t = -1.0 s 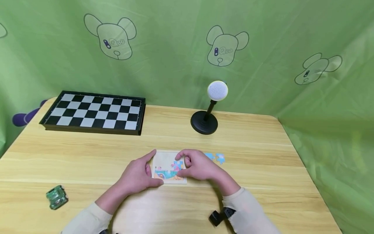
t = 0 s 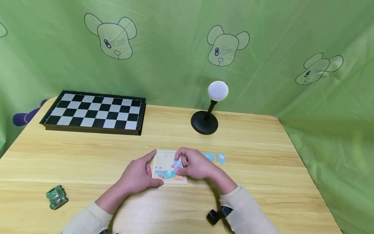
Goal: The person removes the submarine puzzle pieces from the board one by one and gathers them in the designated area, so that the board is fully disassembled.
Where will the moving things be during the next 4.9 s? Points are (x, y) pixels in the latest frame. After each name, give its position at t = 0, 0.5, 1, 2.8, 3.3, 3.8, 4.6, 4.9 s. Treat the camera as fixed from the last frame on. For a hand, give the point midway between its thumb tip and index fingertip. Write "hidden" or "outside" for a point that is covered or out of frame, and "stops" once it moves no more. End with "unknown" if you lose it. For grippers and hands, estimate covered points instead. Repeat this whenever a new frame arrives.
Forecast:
blue and pink puzzle piece: (178, 166) (177, 166) (176, 168) (221, 170) stops
right hand: (186, 166) (186, 167) (189, 167) (233, 170) (234, 172) (228, 170) (198, 166) (188, 166)

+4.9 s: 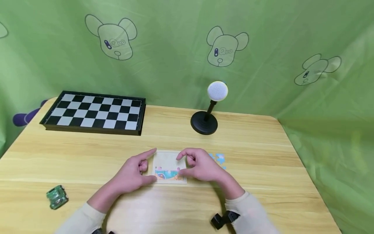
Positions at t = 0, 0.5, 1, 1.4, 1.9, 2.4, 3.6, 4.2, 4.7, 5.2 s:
teal and orange corner puzzle piece: (160, 174) (160, 174) (160, 173) (160, 173) (159, 174) (159, 174) (180, 175) (195, 181) (197, 183) hidden
right hand: (188, 166) (173, 169) (170, 173) (170, 173) (170, 171) (170, 175) (191, 175) (206, 182) (208, 184) (199, 176)

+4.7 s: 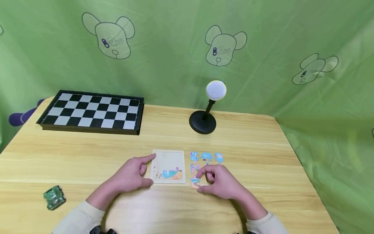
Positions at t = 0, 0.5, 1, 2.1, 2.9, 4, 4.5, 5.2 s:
teal edge puzzle piece: (168, 174) (168, 174) (168, 174) (167, 174) (166, 176) (189, 176) (203, 179) (209, 182)
right hand: (206, 183) (197, 175) (183, 172) (180, 173) (178, 176) (200, 176) (214, 180) (220, 183)

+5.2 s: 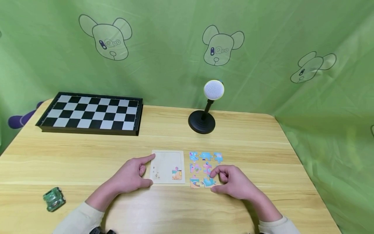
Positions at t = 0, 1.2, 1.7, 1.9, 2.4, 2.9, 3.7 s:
orange corner puzzle piece: (177, 175) (176, 174) (175, 171) (175, 171) (184, 172) (203, 175) (222, 182)
right hand: (219, 183) (187, 173) (186, 171) (185, 171) (195, 172) (214, 176) (232, 182)

